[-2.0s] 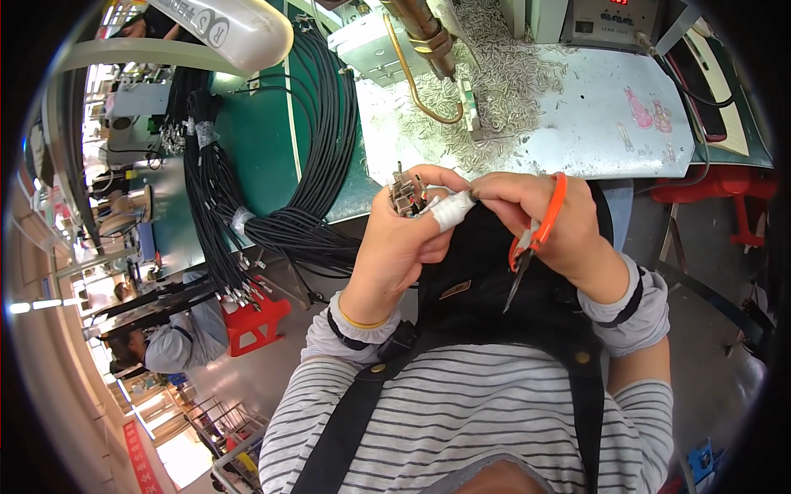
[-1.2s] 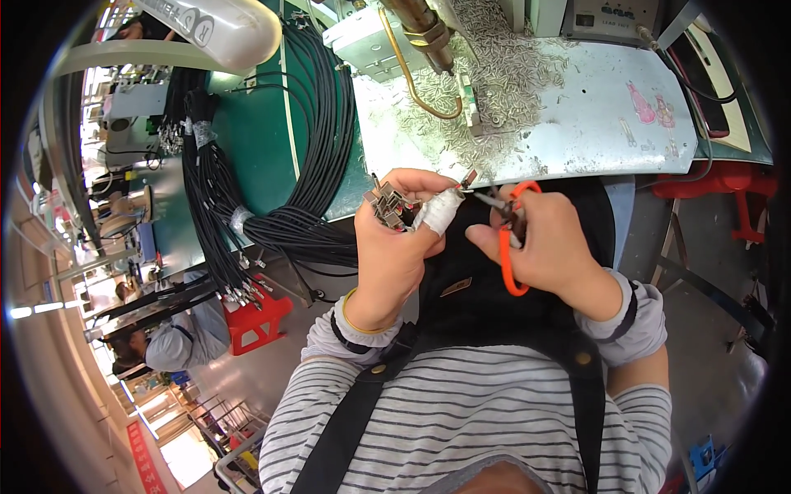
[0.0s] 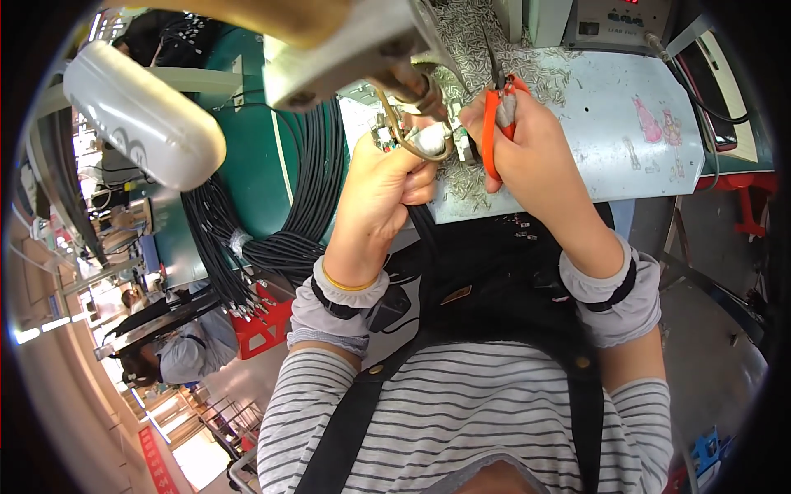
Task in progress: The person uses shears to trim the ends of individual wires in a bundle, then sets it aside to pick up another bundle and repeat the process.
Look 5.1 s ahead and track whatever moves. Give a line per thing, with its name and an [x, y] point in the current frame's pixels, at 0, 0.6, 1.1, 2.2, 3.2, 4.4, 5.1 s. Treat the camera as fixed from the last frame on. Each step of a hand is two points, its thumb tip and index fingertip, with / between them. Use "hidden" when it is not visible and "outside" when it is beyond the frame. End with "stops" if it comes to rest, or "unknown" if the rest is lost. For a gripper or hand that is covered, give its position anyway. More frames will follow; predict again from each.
orange-handled shears: [499, 109] [500, 112] [501, 224] [504, 259] [546, 199] [529, 133] [506, 250]
bundle of black cables with metal connectors: [393, 136] [391, 138] [422, 226] [396, 239] [393, 163] [387, 169] [400, 224]
right hand: [470, 118]/[468, 121] [473, 119]/[473, 122] [468, 211]/[476, 193] [472, 227]/[471, 217] [483, 211]/[490, 233] [482, 147]/[481, 140] [480, 220]/[472, 197]

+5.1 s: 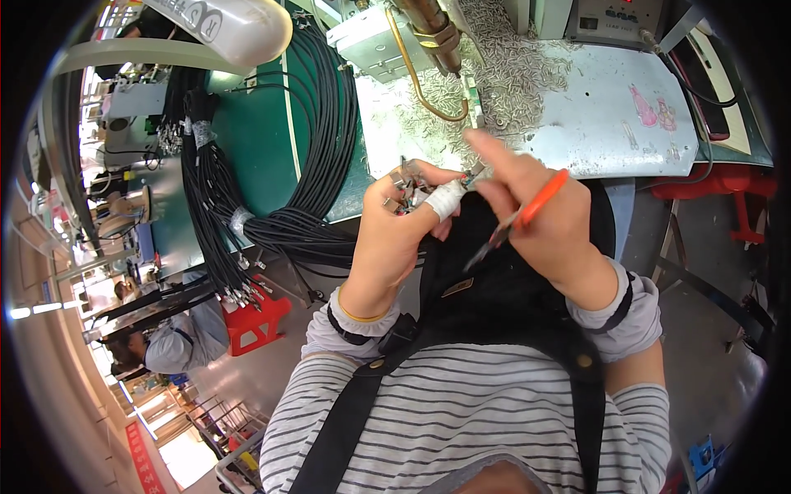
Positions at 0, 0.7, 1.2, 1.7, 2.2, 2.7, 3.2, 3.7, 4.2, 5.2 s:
orange-handled shears: [517, 219] [535, 177] [541, 196] [499, 214] [535, 108] [515, 91] [530, 115] [530, 168] [526, 193] [545, 211]
bundle of black cables with metal connectors: [412, 193] [414, 202] [418, 197] [405, 194] [408, 115] [407, 109] [402, 134] [432, 198] [420, 199] [405, 209]
left hand: [453, 199]/[456, 182] [461, 199]/[461, 174] [464, 197]/[456, 179] [462, 193]/[457, 175] [450, 110]/[447, 102] [448, 109]/[443, 105] [445, 136]/[452, 126] [469, 198]/[485, 177] [464, 199]/[472, 185] [461, 200]/[449, 182]
right hand: [490, 191]/[483, 166] [483, 187]/[482, 180] [489, 178]/[491, 177] [483, 221]/[507, 229] [502, 108]/[507, 126] [479, 97]/[488, 105] [491, 118]/[494, 125] [492, 171]/[495, 155] [489, 184]/[493, 165] [486, 203]/[496, 194]

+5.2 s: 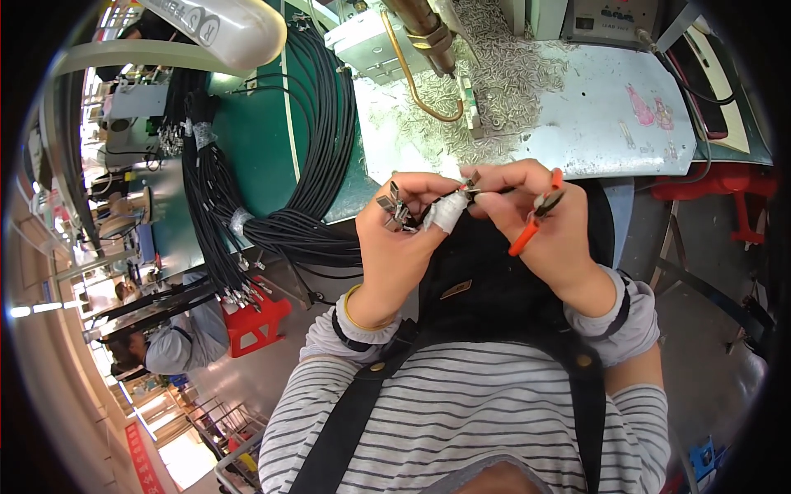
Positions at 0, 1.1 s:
orange-handled shears: [541, 210] [504, 92]
bundle of black cables with metal connectors: [402, 209] [403, 110]
left hand: [457, 199]/[445, 181] [441, 110]/[438, 105]
right hand: [482, 203]/[492, 193] [474, 100]/[481, 104]

